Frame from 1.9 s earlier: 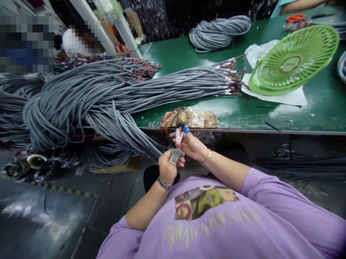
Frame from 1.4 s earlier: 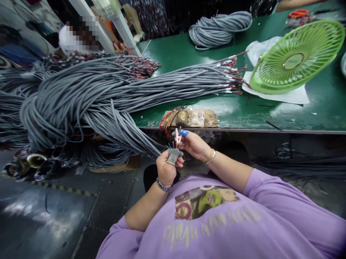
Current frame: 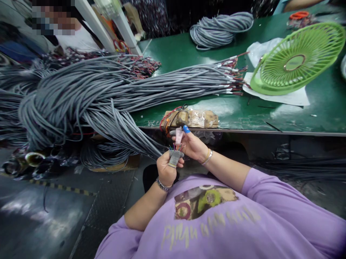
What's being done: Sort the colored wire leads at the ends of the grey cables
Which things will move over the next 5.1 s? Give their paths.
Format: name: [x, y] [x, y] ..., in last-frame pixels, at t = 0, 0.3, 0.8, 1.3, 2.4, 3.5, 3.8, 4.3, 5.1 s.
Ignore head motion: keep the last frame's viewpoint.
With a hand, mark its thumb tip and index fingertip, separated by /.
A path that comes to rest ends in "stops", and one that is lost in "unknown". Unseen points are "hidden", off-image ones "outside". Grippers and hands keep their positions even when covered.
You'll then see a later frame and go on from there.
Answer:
left hand: [178, 152]/[181, 155] [175, 153]/[179, 154] [177, 150]/[182, 157] [174, 151]/[179, 155] [174, 154]/[178, 155] [177, 153]/[179, 156] [177, 153]/[179, 157] [173, 158]/[177, 159] [178, 157]/[181, 163]
right hand: [183, 124]/[175, 134] [181, 129]/[175, 134] [184, 125]/[176, 137] [183, 124]/[174, 135] [182, 129]/[174, 134] [180, 126]/[175, 133] [181, 126]/[175, 133] [183, 132]/[176, 143] [177, 153]/[178, 154]

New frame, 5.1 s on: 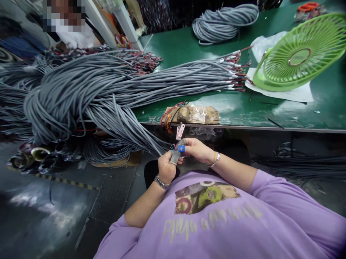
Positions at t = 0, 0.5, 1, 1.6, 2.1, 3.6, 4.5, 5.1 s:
left hand: [178, 153]/[181, 159] [184, 156]/[183, 162] [175, 152]/[180, 154] [180, 154]/[182, 160] [173, 151]/[176, 155] [173, 149]/[177, 154] [179, 147]/[182, 152] [176, 145]/[180, 149]
right hand: [178, 149]/[179, 149] [179, 153]/[180, 152] [184, 144]/[185, 144] [178, 149]/[182, 149] [178, 147]/[181, 148] [186, 127]/[182, 137] [185, 119]/[175, 133] [186, 124]/[180, 133]

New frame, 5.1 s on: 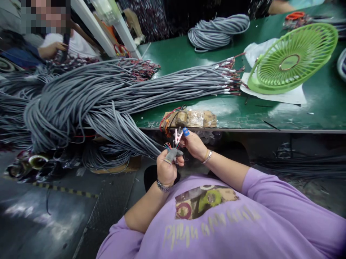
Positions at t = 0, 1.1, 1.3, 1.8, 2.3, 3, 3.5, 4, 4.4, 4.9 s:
left hand: [175, 149]/[180, 154] [175, 155]/[177, 154] [175, 155]/[176, 152] [177, 156]/[178, 155] [175, 157]/[176, 155] [174, 157]/[178, 155] [172, 155]/[174, 154] [173, 151]/[174, 153] [173, 153]/[175, 155] [171, 153]/[172, 159]

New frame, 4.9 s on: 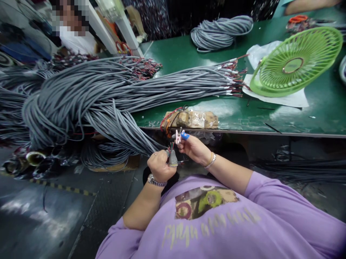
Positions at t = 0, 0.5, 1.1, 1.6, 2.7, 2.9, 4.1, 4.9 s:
left hand: [172, 153]/[172, 159] [175, 153]/[174, 160] [174, 155]/[172, 159] [160, 158]/[165, 161] [173, 161]/[175, 169] [169, 160]/[172, 167] [175, 151]/[176, 157] [165, 157]/[168, 161]
right hand: [182, 133]/[178, 139] [181, 129]/[178, 137] [184, 128]/[176, 137] [178, 146]/[177, 148] [185, 147]/[187, 146] [184, 151]/[182, 148] [181, 127]/[176, 138] [189, 131]/[186, 142]

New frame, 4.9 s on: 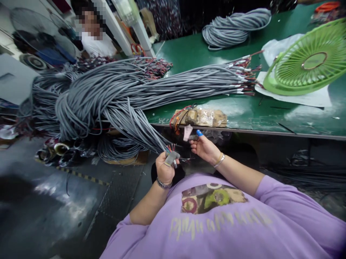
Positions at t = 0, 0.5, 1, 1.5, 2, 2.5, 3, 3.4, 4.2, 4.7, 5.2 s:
bunch of grey cables: [158, 142] [160, 150] [153, 141] [161, 147] stops
bunch of grey cables: hidden hidden hidden hidden hidden hidden [161, 98] [65, 65] [132, 164] [153, 145] [156, 150]
left hand: [173, 152]/[176, 156] [174, 170]/[175, 162] [172, 153]/[174, 150] [162, 102]/[160, 97] [158, 95]/[155, 96] [163, 105]/[164, 98] [177, 104]/[177, 102] [81, 56]/[94, 79] [173, 187]/[168, 183] [184, 160]/[184, 156] [185, 171]/[186, 163]
right hand: [197, 129]/[193, 139] [230, 154]/[227, 157] [227, 125]/[226, 125] [236, 98]/[232, 100] [234, 96]/[232, 99] [233, 97]/[232, 100] [234, 96]/[234, 99] [234, 96]/[234, 99] [237, 97]/[236, 98] [225, 123]/[224, 123] [184, 165]/[185, 162]

